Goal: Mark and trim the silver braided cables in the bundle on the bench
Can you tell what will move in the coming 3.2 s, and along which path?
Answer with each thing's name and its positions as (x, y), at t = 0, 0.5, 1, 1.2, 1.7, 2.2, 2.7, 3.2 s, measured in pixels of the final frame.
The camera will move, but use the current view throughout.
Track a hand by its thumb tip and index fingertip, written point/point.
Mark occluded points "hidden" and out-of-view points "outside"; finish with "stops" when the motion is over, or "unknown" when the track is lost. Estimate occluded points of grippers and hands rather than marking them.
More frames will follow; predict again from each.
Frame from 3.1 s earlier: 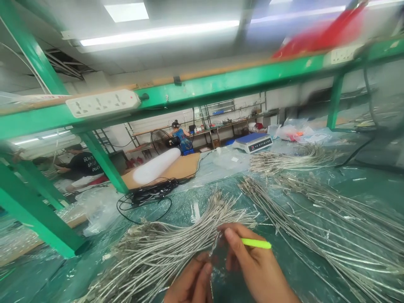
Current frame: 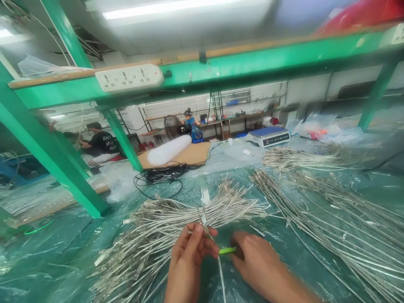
silver braided cable: (208, 231) (202, 232) (186, 227) (189, 227) (205, 233) stops
red-handled scissors: hidden hidden (244, 288) (239, 261) (227, 255) stops
left hand: (203, 225)/(205, 230) (198, 227)/(201, 231) (182, 221)/(185, 223) (184, 220)/(188, 224) (202, 228)/(204, 231) (202, 230)/(204, 233) stops

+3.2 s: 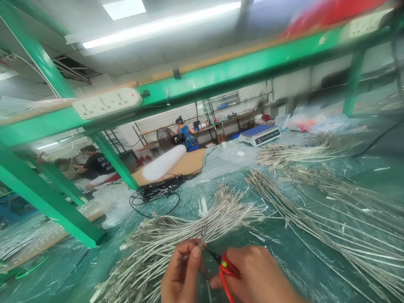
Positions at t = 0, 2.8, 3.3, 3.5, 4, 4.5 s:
silver braided cable: (202, 251) (223, 261) (221, 263) (221, 259) (202, 251) (207, 252)
neon green craft knife: (224, 264) (224, 264) (224, 264) (224, 264) (224, 264) (223, 239)
red-handled scissors: (225, 269) (244, 291) stops
right hand: (220, 276)/(234, 280) (226, 251)/(231, 261) (223, 249)/(227, 262) (227, 247)/(233, 260) (235, 230)/(239, 245) (232, 246)/(229, 250)

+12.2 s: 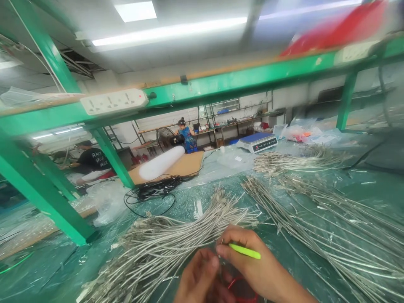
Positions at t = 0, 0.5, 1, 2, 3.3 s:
silver braided cable: (218, 259) (215, 261) (214, 261) (204, 257) (197, 253)
neon green craft knife: (243, 251) (246, 241) (246, 240) (242, 251) (235, 262)
right hand: (219, 247)/(224, 261) (220, 238)/(228, 256) (220, 236)/(230, 253) (216, 246)/(219, 254) (213, 271)/(217, 276)

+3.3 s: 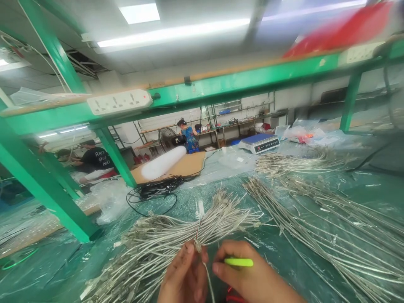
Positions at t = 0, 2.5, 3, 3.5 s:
silver braided cable: (200, 252) (212, 256) (216, 258) (216, 255)
neon green craft knife: (237, 262) (242, 272) (242, 274) (244, 271)
right hand: (216, 270)/(219, 276) (223, 256)/(218, 254) (225, 257)/(223, 262) (226, 259)/(226, 266)

